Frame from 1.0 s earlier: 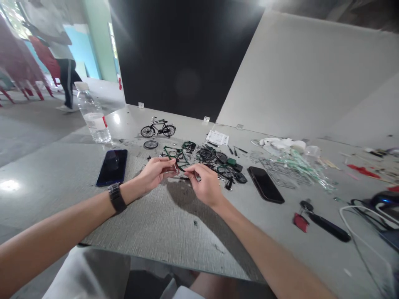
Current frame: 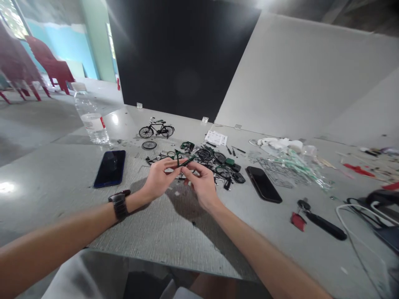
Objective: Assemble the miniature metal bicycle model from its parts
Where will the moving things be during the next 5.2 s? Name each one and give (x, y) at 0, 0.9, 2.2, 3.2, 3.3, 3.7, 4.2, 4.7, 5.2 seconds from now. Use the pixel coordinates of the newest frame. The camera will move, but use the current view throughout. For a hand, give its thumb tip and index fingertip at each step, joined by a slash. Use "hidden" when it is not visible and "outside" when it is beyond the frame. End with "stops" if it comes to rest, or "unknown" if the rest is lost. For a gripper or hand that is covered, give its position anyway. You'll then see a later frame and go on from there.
green miniature bicycle frame: (183, 162) (184, 161) (171, 156) (174, 156) (175, 156) stops
curved green miniature fender: hidden hidden (188, 146) (194, 169) (194, 170) (193, 172) (197, 171) (193, 174) (196, 171)
left hand: (182, 168)/(187, 159) (182, 168)/(188, 159) (171, 154)/(169, 163) (175, 157)/(176, 165) (176, 157)/(177, 164) (178, 159)/(177, 166) (178, 158)/(177, 163) stops
right hand: (181, 167)/(182, 168) (183, 167)/(187, 167) (192, 141)/(193, 141) (195, 169)/(190, 168) (194, 170)/(189, 169) (192, 173)/(187, 172) (202, 161)/(197, 163) (199, 161)/(199, 164) (199, 159)/(197, 162)

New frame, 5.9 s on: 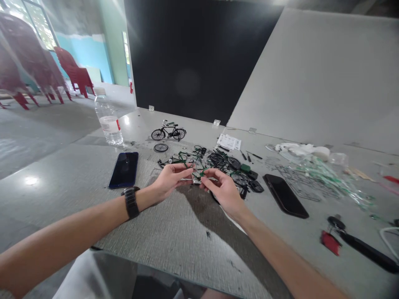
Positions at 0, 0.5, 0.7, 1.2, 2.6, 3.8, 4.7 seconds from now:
left hand: (196, 169)/(195, 168) (198, 174)/(199, 172) (198, 172)/(198, 170) (197, 171)/(196, 169) (197, 171)/(197, 170) (198, 173)/(196, 169) (199, 178)/(196, 182)
right hand: (200, 177)/(203, 175) (200, 179)/(202, 179) (201, 179)/(200, 182) (200, 180)/(199, 176) (203, 177)/(197, 177) (200, 179)/(195, 176) (202, 175)/(202, 166)

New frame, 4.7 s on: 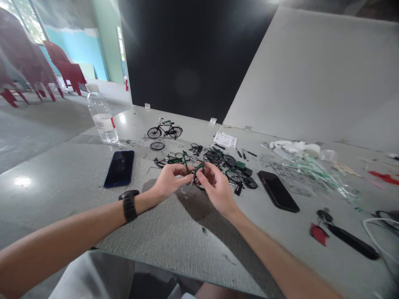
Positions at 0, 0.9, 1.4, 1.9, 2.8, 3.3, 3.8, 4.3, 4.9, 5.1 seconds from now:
green miniature bicycle frame: (192, 165) (199, 163) (204, 163) (205, 166) (177, 148) (177, 148) (169, 142) (174, 146) (183, 151) (183, 151)
curved green miniature fender: hidden hidden hidden hidden (188, 170) (188, 171) (179, 163) (181, 167) hidden hidden
left hand: (195, 175)/(192, 180) (197, 176)/(190, 174) (200, 181)/(194, 179) (200, 182)/(196, 182) (181, 156)/(180, 161) (179, 153)/(178, 158) (174, 147)/(172, 152) (180, 154)/(176, 160) (187, 163)/(184, 168) (187, 164)/(184, 169)
right hand: (198, 173)/(198, 164) (200, 173)/(202, 171) (202, 172)/(205, 171) unknown

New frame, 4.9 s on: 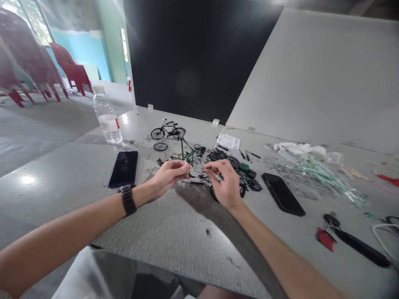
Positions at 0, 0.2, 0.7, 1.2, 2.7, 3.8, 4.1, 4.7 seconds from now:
green miniature bicycle frame: (187, 153) (187, 153) (188, 154) (190, 155) (191, 160) stops
left hand: (191, 164)/(187, 170) (191, 165)/(188, 170) (192, 165)/(189, 171) (191, 166)/(189, 171) (197, 173)/(189, 169) stops
right hand: (208, 169)/(205, 168) (206, 171)/(203, 167) (203, 169)/(206, 167) (205, 167)/(203, 167) (197, 172)/(197, 176) (198, 171)/(201, 173) stops

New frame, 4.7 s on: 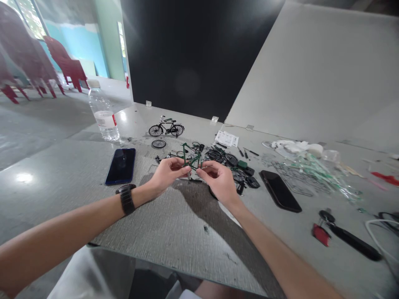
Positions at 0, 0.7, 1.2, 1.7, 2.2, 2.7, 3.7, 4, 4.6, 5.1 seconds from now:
green miniature bicycle frame: (191, 157) (192, 158) (192, 158) (192, 158) (192, 158) (192, 158) (192, 158) (192, 158) (191, 158) (180, 152)
left hand: (193, 168)/(188, 169) (193, 167)/(187, 173) (193, 169)/(182, 175) (194, 168)/(187, 174) (194, 168)/(186, 173) (194, 169)/(186, 172) (195, 168)/(187, 172) (194, 169)/(187, 171) (193, 167)/(187, 170) (184, 156)/(180, 158)
right hand: (196, 169)/(200, 168) (196, 169)/(203, 167) (195, 169)/(201, 168) (196, 169)/(201, 167) (197, 168)/(198, 166) (195, 169)/(201, 166) (196, 168)/(202, 166) (196, 168)/(202, 167) (198, 166)/(202, 168) (191, 181)/(191, 177)

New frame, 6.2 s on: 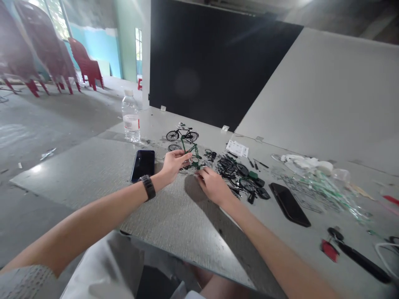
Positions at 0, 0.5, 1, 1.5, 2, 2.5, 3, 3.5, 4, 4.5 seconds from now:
green miniature bicycle frame: (190, 152) (191, 151) (192, 153) (192, 153) (192, 153) (193, 154) (196, 153) (196, 154) (196, 159) (200, 167)
left hand: (194, 153)/(190, 156) (194, 155)/(190, 157) (195, 155)/(189, 158) (195, 155)/(190, 158) (195, 156)/(191, 158) (196, 156)/(192, 158) (200, 161)/(192, 166) (198, 163)/(189, 169) (203, 167)/(196, 172) (210, 173)/(201, 178)
right hand: (198, 176)/(194, 177) (198, 177)/(194, 175) (198, 177)/(193, 175) (199, 177)/(193, 176) (201, 178)/(194, 176) (202, 175)/(196, 174) (202, 162)/(195, 162) (201, 163)/(196, 164) (201, 161)/(197, 159) (205, 169)/(204, 164)

